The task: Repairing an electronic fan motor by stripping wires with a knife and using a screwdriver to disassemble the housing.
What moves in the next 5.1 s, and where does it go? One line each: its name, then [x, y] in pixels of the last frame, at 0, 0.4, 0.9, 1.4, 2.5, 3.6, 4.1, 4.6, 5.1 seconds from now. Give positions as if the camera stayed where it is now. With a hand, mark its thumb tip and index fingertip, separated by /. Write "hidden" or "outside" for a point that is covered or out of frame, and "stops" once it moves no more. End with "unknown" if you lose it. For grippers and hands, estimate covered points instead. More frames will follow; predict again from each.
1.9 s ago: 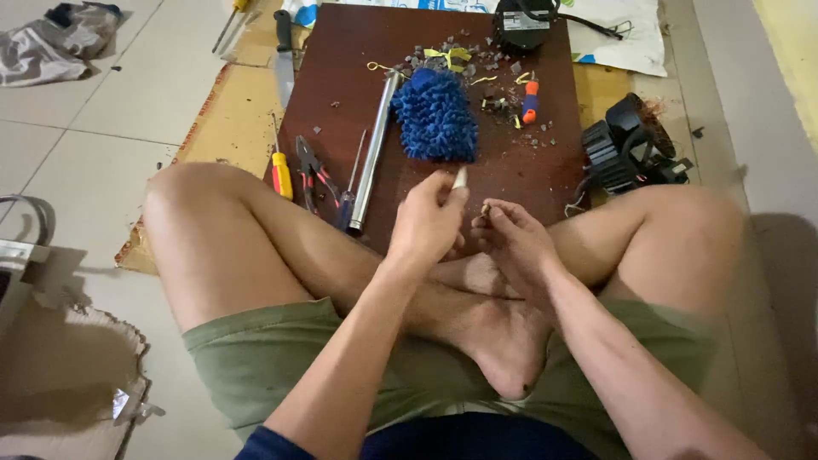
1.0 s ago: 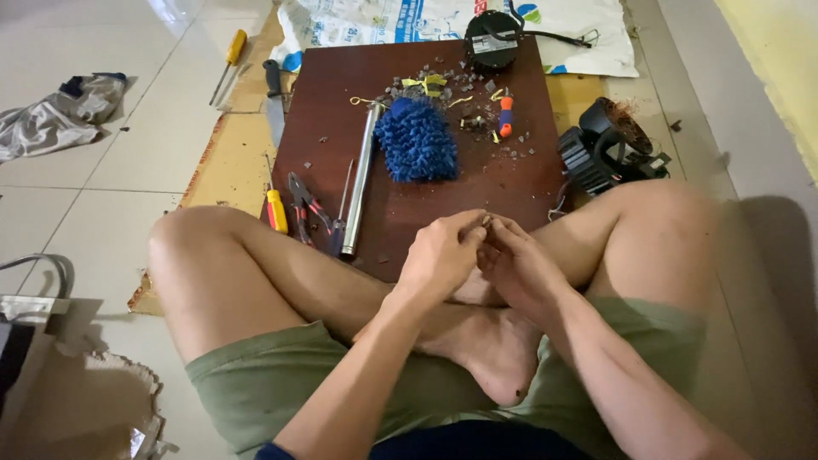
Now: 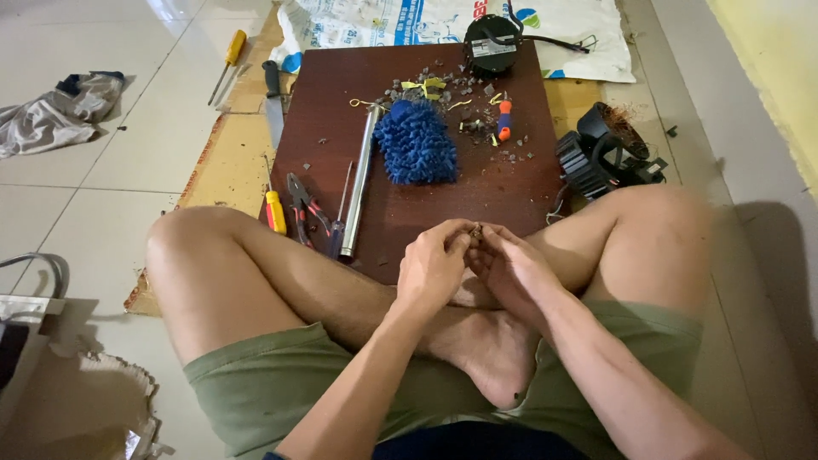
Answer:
wooden-handled knife: hidden hidden [421, 299] [436, 298] [453, 280] [432, 309] [431, 307] stops
small black coil core: [476, 234] [474, 233] [472, 237] [463, 238] [493, 236] [459, 247] [457, 246] [445, 245] [445, 242]
curled yellow tape strip: [476, 230] [469, 226] [467, 230] hidden [414, 229] [441, 209] stops
left hand: [467, 239]/[477, 227] [456, 231]/[465, 219] [466, 232]/[462, 227] [462, 236]/[465, 240] [422, 228]/[432, 225] [456, 252]/[450, 248] [448, 254]/[452, 246] [441, 246]/[435, 248] [440, 239]/[441, 246]
right hand: [482, 226]/[476, 227] [481, 231]/[471, 225] [478, 235]/[473, 232] [459, 250]/[451, 249] [498, 233]/[498, 217] [460, 243]/[456, 239] [470, 230]/[468, 234] [478, 232]/[472, 239] [503, 207]/[497, 211]

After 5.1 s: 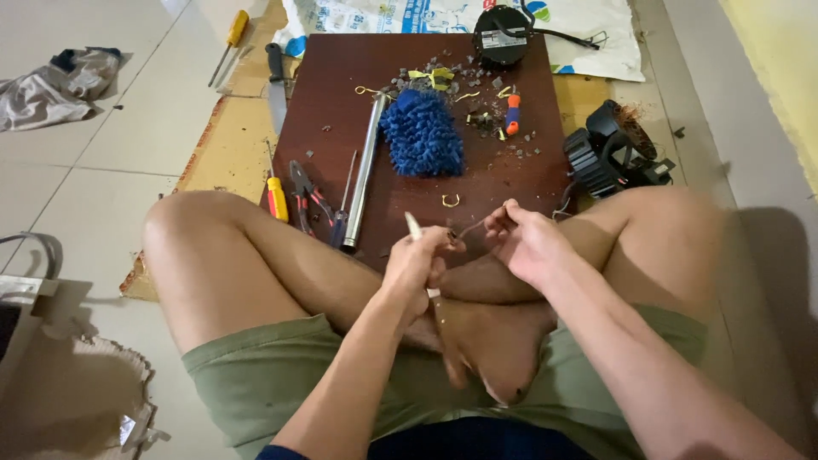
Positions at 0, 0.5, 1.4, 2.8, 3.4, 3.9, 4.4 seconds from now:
wooden-handled knife: [435, 296] [438, 300] [437, 299] [434, 284] [416, 299] stops
small black coil core: [452, 236] [460, 239] [454, 234] [439, 228] [459, 253] [452, 240] [459, 234]
thin copper wire: [473, 226] [482, 230] [461, 234] [467, 228] [477, 226] [460, 237] [477, 283]
left hand: [447, 233]/[448, 240] [458, 244]/[452, 241] [453, 231]/[456, 237] [434, 223]/[439, 229] [460, 250]/[459, 251] [455, 244]/[452, 230] [460, 236]/[457, 235]
right hand: [509, 203]/[503, 207] [532, 185]/[529, 192] [466, 240]/[460, 235] [493, 227]/[493, 236] [492, 195]/[496, 202] [452, 224]/[474, 227] [463, 236]/[467, 245]

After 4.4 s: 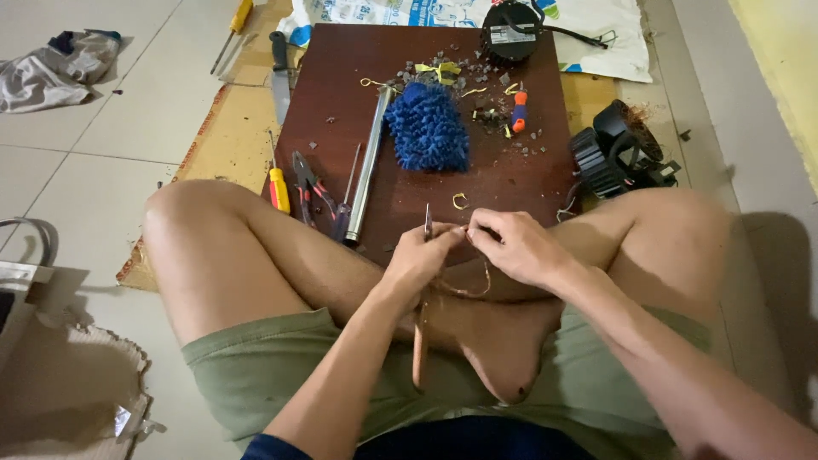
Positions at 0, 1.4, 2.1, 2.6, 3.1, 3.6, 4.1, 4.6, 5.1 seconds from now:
small black coil core: [464, 231] [457, 229] [455, 232] [436, 222] [460, 234] [437, 216] [452, 233] [457, 229] [442, 221]
thin copper wire: [481, 281] [471, 220] [463, 237] [459, 232] [486, 216] [461, 221] [464, 222] [466, 224] [456, 231]
left hand: [465, 233]/[462, 232] [451, 226]/[452, 221] [450, 226]/[447, 226] [435, 225]/[434, 218] [458, 239]/[455, 226] [440, 215]/[432, 213] [451, 228]/[444, 226] [456, 234]/[452, 225] [440, 221]/[440, 214]
right hand: [469, 233]/[472, 242] [523, 185]/[512, 190] [466, 242]/[464, 237] [482, 228]/[487, 244] [518, 194]/[523, 201] [493, 214]/[486, 181] [466, 239]/[461, 232] [480, 222]/[476, 229] [473, 226]/[472, 245]

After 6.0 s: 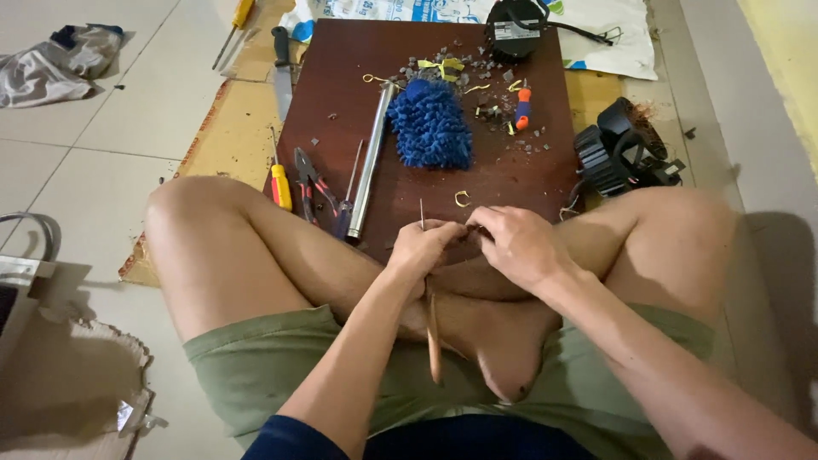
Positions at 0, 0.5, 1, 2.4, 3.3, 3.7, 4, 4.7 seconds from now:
small black coil core: [469, 230] [471, 229] [464, 225] [483, 246] [461, 222] [442, 223] [468, 237] [472, 228]
thin copper wire: [470, 228] [477, 227] [476, 219] [504, 237] [482, 207] [458, 227] [483, 220] [496, 202]
left hand: [460, 230]/[457, 230] [472, 237]/[467, 224] [462, 233]/[460, 224] [487, 254]/[480, 244] [457, 213]/[458, 223] [438, 215]/[440, 220] [470, 239]/[463, 234] [475, 234]/[469, 224]
right hand: [481, 239]/[474, 226] [482, 221]/[477, 226] [482, 222]/[471, 212] [507, 207]/[508, 215] [502, 180]/[557, 150] [463, 227]/[475, 241] [491, 209]/[487, 221] [519, 182]/[511, 194]

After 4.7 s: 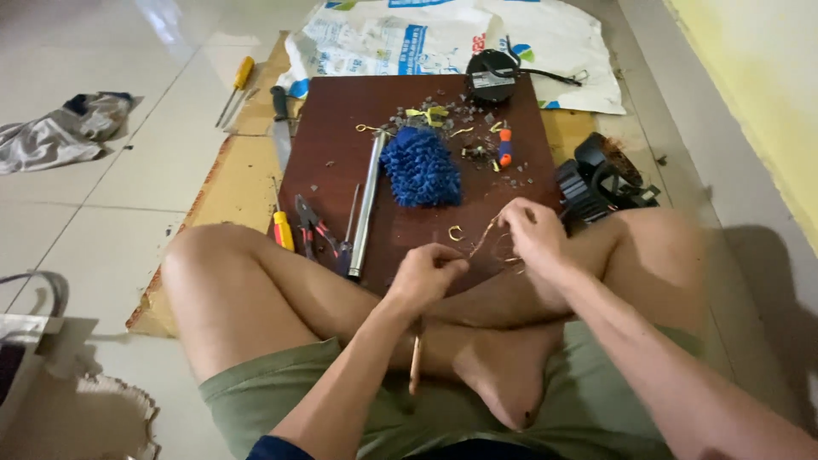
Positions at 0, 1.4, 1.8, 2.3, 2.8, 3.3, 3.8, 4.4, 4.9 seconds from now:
wooden-handled knife: [419, 322] [422, 314] [428, 309] [433, 307] [431, 313] [425, 322] [403, 302] [408, 311] [411, 313]
small black coil core: [465, 259] [468, 253] [431, 245] [446, 234] [459, 249] [468, 258] [402, 233] [419, 240] [426, 244]
thin copper wire: [486, 234] [477, 242] [456, 258] [475, 247] [467, 264] [486, 242] [521, 220] [484, 238] [541, 197]
left hand: [469, 265]/[462, 256] [470, 258]/[469, 245] [429, 243]/[428, 241] [440, 235]/[441, 230] [455, 248]/[448, 237] [462, 260]/[462, 248] [396, 228]/[395, 224] [414, 240]/[410, 232] [423, 237]/[420, 234]
right hand: [505, 214]/[498, 225] [481, 223]/[483, 236] [481, 265]/[484, 278] [505, 242]/[511, 244] [469, 252]/[470, 258] [508, 222]/[498, 227] [536, 212]/[538, 232] [492, 233]/[497, 229] [551, 185]/[541, 184]

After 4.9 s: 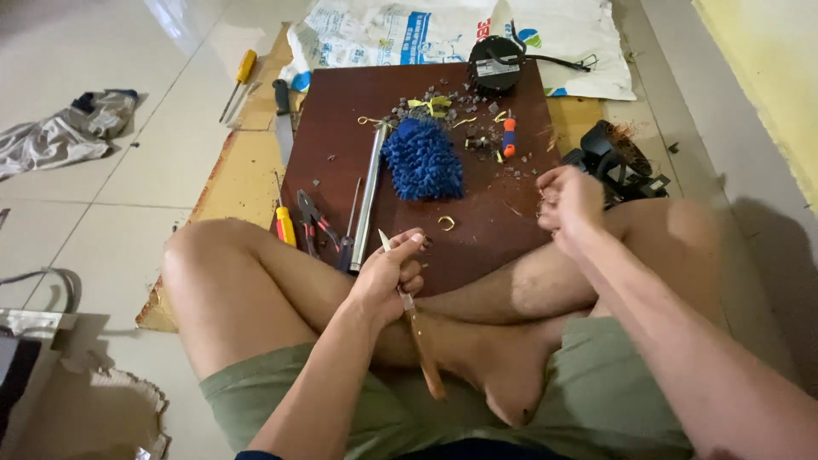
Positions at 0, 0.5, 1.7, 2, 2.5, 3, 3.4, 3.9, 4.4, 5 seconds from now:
wooden-handled knife: [410, 310] [413, 305] [413, 309] [414, 308] [412, 304] [414, 302] [408, 298] [400, 285] [414, 289] [413, 288]
small black coil core: [426, 241] [428, 236] [434, 232] [453, 212] hidden hidden hidden hidden hidden hidden
thin copper wire: [542, 194] [653, 125] [610, 117] [610, 117] [610, 117] hidden hidden hidden hidden hidden
blue chenille duster: [423, 160] [423, 160] [423, 160] [423, 160] [423, 160] [423, 160] [431, 128] [428, 189] [494, 230] [528, 140]
left hand: [422, 235]/[419, 231] [422, 231]/[419, 231] [427, 236]/[426, 230] [421, 232]/[424, 232] [416, 232]/[419, 234] [418, 225]/[425, 232] [414, 225]/[418, 231] [401, 213]/[405, 228] [411, 219]/[419, 226] [412, 219]/[420, 226]
right hand: [554, 181]/[544, 180] [690, 139]/[691, 126] [442, 236]/[438, 225] [457, 215]/[454, 210] [637, 118]/[636, 115] [422, 161]/[444, 139] [434, 122]/[449, 129] [444, 184]/[442, 172] [500, 221]/[524, 218] [528, 145]/[560, 131]

